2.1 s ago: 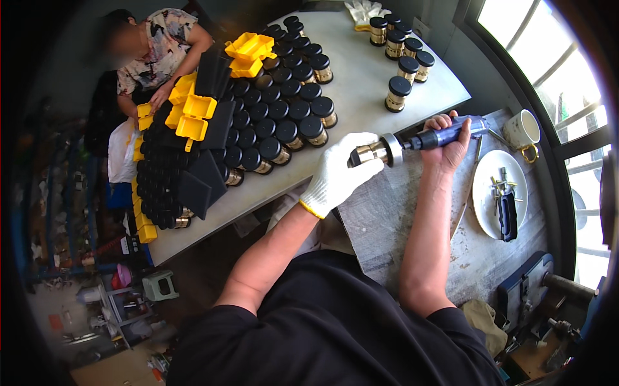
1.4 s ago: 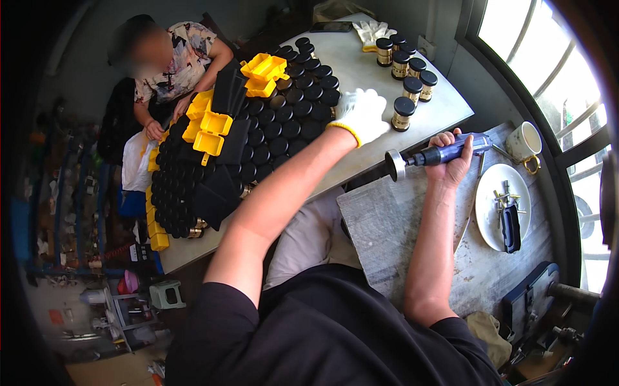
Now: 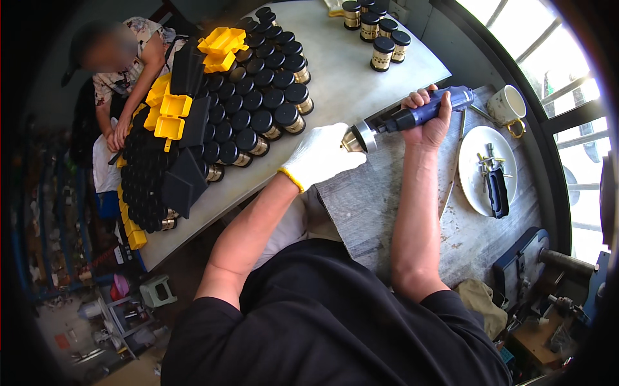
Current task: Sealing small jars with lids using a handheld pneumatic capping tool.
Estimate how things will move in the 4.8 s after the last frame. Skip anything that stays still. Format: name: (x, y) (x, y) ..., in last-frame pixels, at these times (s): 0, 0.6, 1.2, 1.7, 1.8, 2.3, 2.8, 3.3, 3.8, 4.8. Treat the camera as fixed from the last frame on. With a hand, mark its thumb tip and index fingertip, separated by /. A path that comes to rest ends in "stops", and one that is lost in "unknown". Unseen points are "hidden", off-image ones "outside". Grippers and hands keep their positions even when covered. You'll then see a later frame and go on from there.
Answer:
small jar with black lid: (349, 142) (339, 141) (347, 134) hidden hidden hidden hidden (309, 79) stops
small jar with black lid: (382, 54) (382, 54) (382, 54) (382, 54) (382, 54) (378, 60) (369, 73) (331, 111) (352, 143) (342, 142)
small jar with black lid: (399, 46) (399, 46) (399, 46) (399, 46) (399, 46) (396, 55) (383, 80) (380, 72) stops
left hand: (362, 158)/(347, 144) (350, 153)/(342, 129) (356, 140)/(353, 118) (331, 77)/(325, 78) (353, 79)/(345, 75) (404, 59)/(401, 53) (389, 80)/(369, 66) (353, 121)/(344, 115) (360, 158)/(347, 144) (352, 154)/(343, 131)

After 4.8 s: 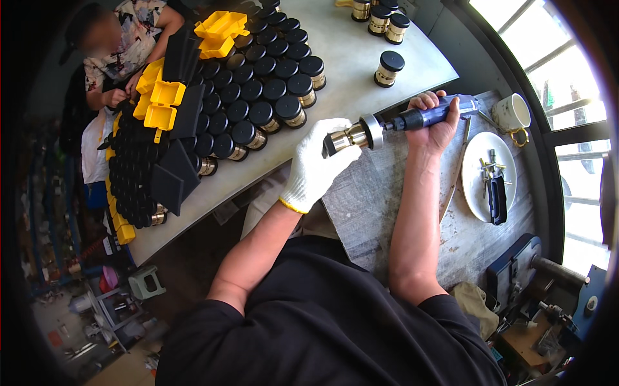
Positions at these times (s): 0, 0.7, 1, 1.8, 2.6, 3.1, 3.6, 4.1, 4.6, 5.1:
small jar with black lid: (344, 140) (351, 124) hidden hidden (326, 91) stops
small jar with black lid: (389, 69) (389, 69) (389, 69) (357, 84) (358, 141) (348, 142) (353, 143) (373, 63) (336, 38) (309, 22)
left hand: (355, 153)/(346, 128) (358, 123)/(353, 104) (351, 99)/(352, 94) (377, 99)/(368, 88) (367, 159)/(354, 140) (353, 155)/(346, 129) (363, 157)/(353, 129) (374, 68)/(375, 60) outside (398, 14)/(390, 13)
right hand: (459, 102)/(443, 96) (465, 106)/(450, 98) (461, 104)/(447, 97) (472, 113)/(456, 98) (461, 103)/(446, 94) (464, 107)/(449, 97) (459, 106)/(445, 97) (458, 103)/(443, 94) (453, 102)/(439, 94) (452, 106)/(437, 96)

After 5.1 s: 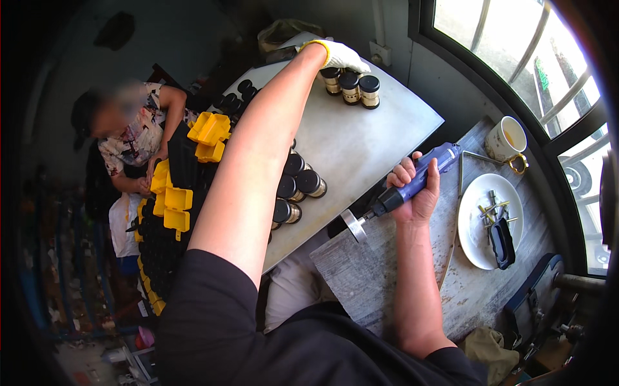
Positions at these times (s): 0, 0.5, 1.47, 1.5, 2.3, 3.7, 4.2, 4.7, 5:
blue pneumatic capping tool: (403, 191) (404, 187) (415, 190) (416, 193) (407, 184) stops
small jar with black lid: (275, 116) (260, 103) stops
small jar with black lid: (332, 80) (344, 120) (360, 164) (359, 167) (342, 235) (334, 239) (317, 123) (274, 111) (274, 111)
small jar with black lid: (350, 88) (365, 123) (370, 136) stops
small jar with black lid: (369, 92) (385, 114) stops
left hand: (366, 72)/(361, 70) (379, 96)/(364, 99) (375, 164)/(353, 151) (377, 166)/(356, 156) (357, 246)/(343, 230) (351, 246)/(339, 220) (322, 119)/(320, 109) (331, 121)/(331, 102) (359, 141)/(352, 134)
right hand: (437, 162)/(419, 156) (436, 156)/(420, 153) (452, 161)/(431, 153) (453, 163)/(432, 154) (436, 153)/(420, 151) (438, 154)/(422, 151) stops

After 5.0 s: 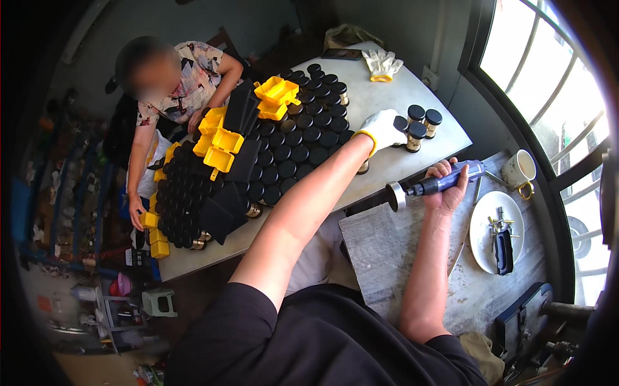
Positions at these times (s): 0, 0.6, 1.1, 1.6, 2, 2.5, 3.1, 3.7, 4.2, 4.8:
small jar with black lid: (399, 130) (375, 125) (372, 194) (374, 196) (356, 194) (377, 202) (377, 203) (378, 204) (380, 147) (352, 102)
left hand: (404, 141)/(398, 135) (376, 131)/(376, 119) (379, 199)/(378, 183) (384, 203)/(378, 184) (366, 198)/(355, 177) (383, 217)/(373, 203) (384, 218)/(371, 205) (384, 219)/(374, 207) (387, 153)/(377, 140) (399, 133)/(404, 103)

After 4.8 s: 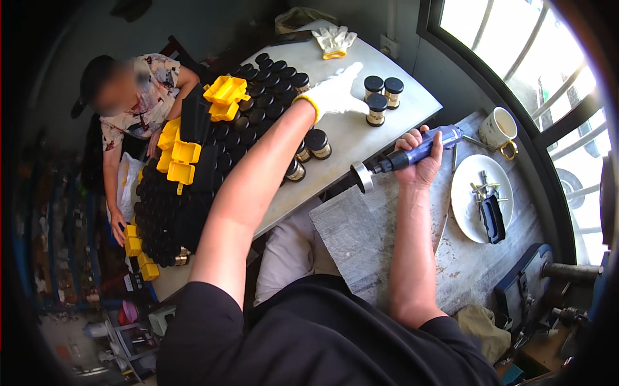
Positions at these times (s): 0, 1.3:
small jar with black lid: (376, 109) (346, 188)
left hand: (357, 107)/(358, 75) (358, 206)/(347, 191)

